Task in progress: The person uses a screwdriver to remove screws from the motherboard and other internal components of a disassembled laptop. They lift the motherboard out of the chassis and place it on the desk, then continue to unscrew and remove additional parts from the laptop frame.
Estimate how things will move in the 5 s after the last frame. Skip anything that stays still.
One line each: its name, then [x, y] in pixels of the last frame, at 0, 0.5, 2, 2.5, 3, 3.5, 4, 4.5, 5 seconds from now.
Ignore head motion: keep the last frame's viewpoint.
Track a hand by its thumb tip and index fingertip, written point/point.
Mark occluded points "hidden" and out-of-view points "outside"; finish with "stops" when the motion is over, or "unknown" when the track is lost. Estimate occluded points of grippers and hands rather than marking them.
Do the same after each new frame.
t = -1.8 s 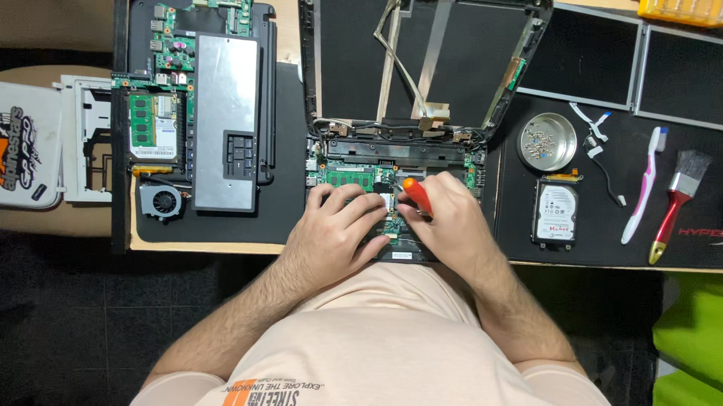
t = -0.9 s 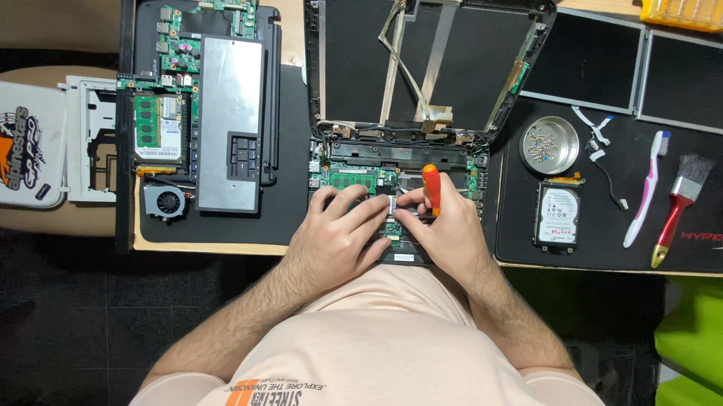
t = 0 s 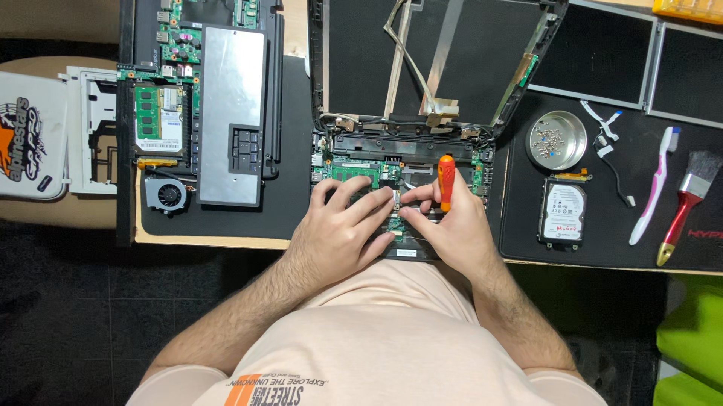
orange-handled screwdriver: [446, 179] [449, 176] [634, 228] [612, 221] [625, 228] [511, 208] [425, 165] [434, 160] [425, 167]
small wireless card with white label: [396, 201] [400, 202] [570, 224] [557, 226] [565, 229] stops
left hand: [391, 231]/[392, 203] [393, 234]/[396, 204] [386, 215]/[380, 206] [384, 216]/[378, 206] [385, 218]/[379, 209] [334, 198]/[328, 178] [334, 191]/[334, 171] [325, 170]/[322, 149] [325, 171]/[324, 156]
right hand: [405, 210]/[433, 203] [407, 207]/[435, 199] [569, 224]/[605, 241] [560, 226]/[584, 236] [591, 229]/[600, 246] [492, 211]/[465, 219] [406, 170]/[395, 174] [395, 167]/[408, 154] [391, 171]/[406, 164]

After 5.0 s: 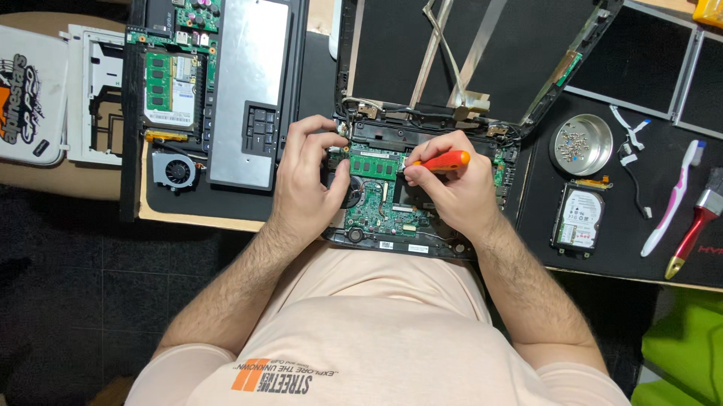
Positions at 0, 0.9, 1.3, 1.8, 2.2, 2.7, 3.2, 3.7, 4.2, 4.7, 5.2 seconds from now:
orange-handled screwdriver: [446, 162] [453, 165] [439, 171] [449, 184] [456, 199] [435, 257] [442, 269] [639, 258] [647, 260] [631, 265] [626, 273]
green RAM module: [374, 167] [374, 165] [374, 165] [375, 178] [375, 178] [400, 206] [412, 218] [597, 219] [588, 228] [593, 225] [587, 224]
left hand: [342, 159]/[343, 142] [348, 168]/[342, 165] [349, 168]/[343, 165] [354, 181]/[351, 181] [351, 183]/[349, 181] [375, 197]/[363, 200] [390, 211]/[374, 213] [366, 200]/[356, 208] [341, 187]/[331, 192] [345, 190]/[335, 195] [349, 193]/[339, 202]
right hand: [410, 164]/[426, 158] [417, 167]/[429, 169] [401, 173]/[425, 176] [399, 182]/[430, 191] [417, 184]/[441, 200] [394, 215]/[432, 239] [412, 222]/[444, 253] [591, 226]/[620, 264] [603, 231]/[629, 265] [594, 241]/[626, 273] [596, 229]/[603, 268]

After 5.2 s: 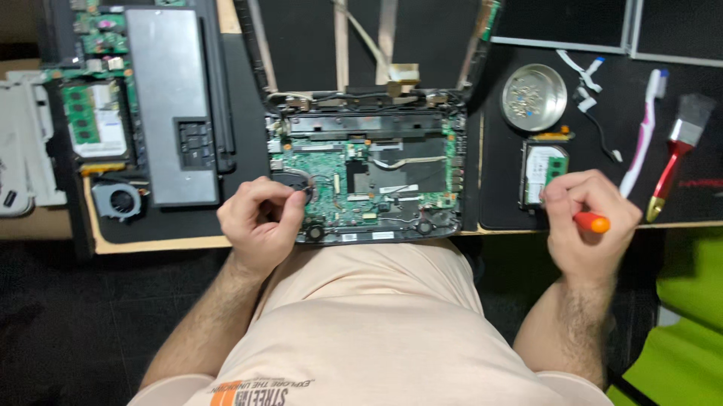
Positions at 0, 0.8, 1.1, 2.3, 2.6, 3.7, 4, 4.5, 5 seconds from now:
orange-handled screwdriver: [591, 222] [438, 151] [390, 197] [358, 219] [359, 225] [379, 223] [378, 222] [374, 216] [389, 203]
left hand: [298, 189]/[289, 200] [262, 192]/[266, 180] [267, 191]/[271, 185] [274, 191]/[286, 188] stops
right hand: [554, 182]/[569, 221] [425, 162]/[419, 156] [370, 211]/[372, 190] [360, 229]/[360, 229] [372, 245]/[369, 240] [382, 238]/[387, 214] [377, 245]/[382, 210] [386, 219]/[366, 210] [405, 208]/[382, 194]

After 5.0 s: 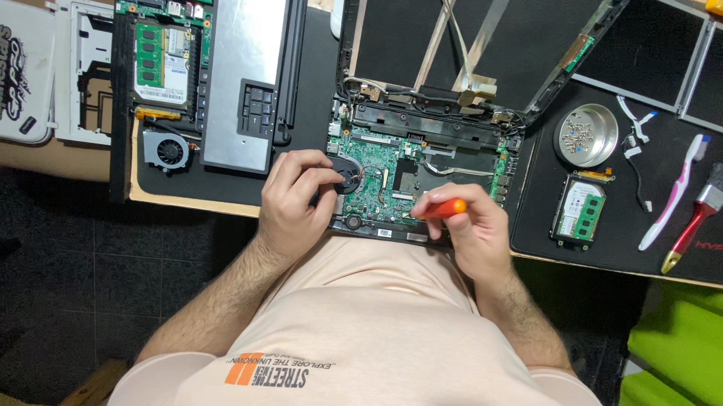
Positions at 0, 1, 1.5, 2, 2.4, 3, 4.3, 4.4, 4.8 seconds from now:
orange-handled screwdriver: [442, 210] [436, 206] [469, 202] [664, 176] [660, 157] [399, 200] [351, 215] [351, 218] [350, 228]
left hand: [322, 175]/[339, 180] [322, 175]/[341, 180] [326, 175]/[343, 179] [324, 177]/[338, 178] [326, 176]/[339, 177] [330, 196]/[343, 170] [338, 199]/[352, 177] stops
right hand: [460, 218]/[432, 200] [453, 215]/[427, 197] [504, 210]/[471, 189] [626, 154]/[625, 151] [632, 142]/[627, 143] [379, 207]/[397, 182] [352, 234]/[345, 223] [345, 237]/[333, 230] [347, 233]/[332, 224]

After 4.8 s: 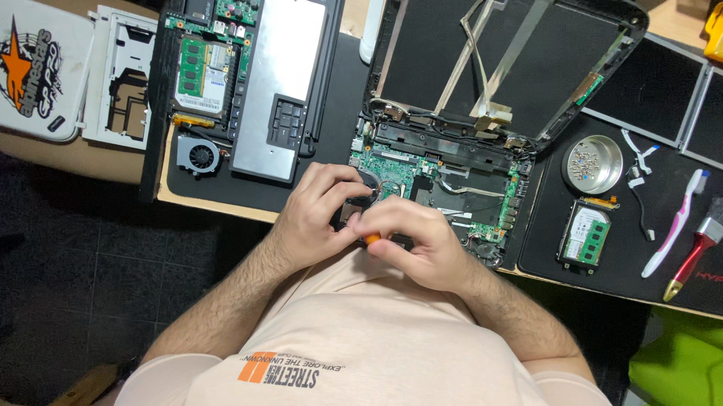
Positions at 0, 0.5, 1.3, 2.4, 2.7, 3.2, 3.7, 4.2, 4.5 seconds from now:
orange-handled screwdriver: [372, 238] [384, 226] [385, 227] [390, 216] [407, 209] [398, 209] [449, 209] [671, 197] [674, 184]
right hand: [369, 242]/[355, 233] [383, 241]/[378, 213] [388, 230]/[374, 226] [407, 215]/[375, 210] [439, 204]/[398, 201] [418, 209]/[388, 203] [493, 218]/[454, 198] [633, 174]/[638, 173] [649, 168]/[646, 170]

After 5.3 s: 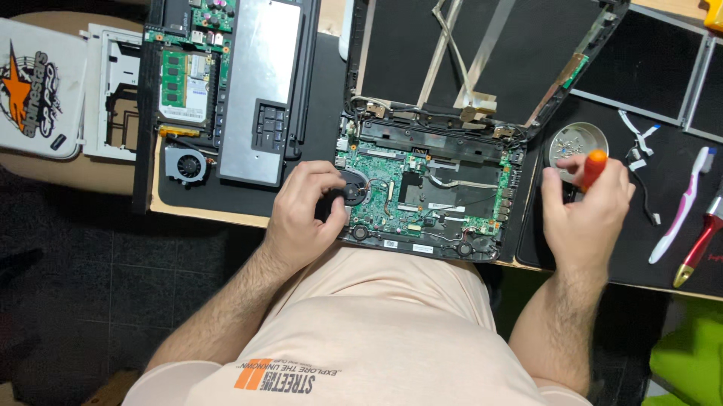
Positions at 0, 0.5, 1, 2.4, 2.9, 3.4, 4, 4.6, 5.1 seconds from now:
orange-handled screwdriver: [593, 169] [472, 209] [456, 212] [456, 205] [456, 222] [465, 219] [468, 230] [447, 213] [471, 216]
right hand: [554, 172]/[577, 185] [451, 216]/[465, 213] [437, 218]/[459, 223] [447, 211]/[461, 218] [436, 233]/[454, 234] [452, 215]/[461, 224] [447, 214]/[461, 232] [436, 220]/[446, 216] [434, 226]/[460, 226]

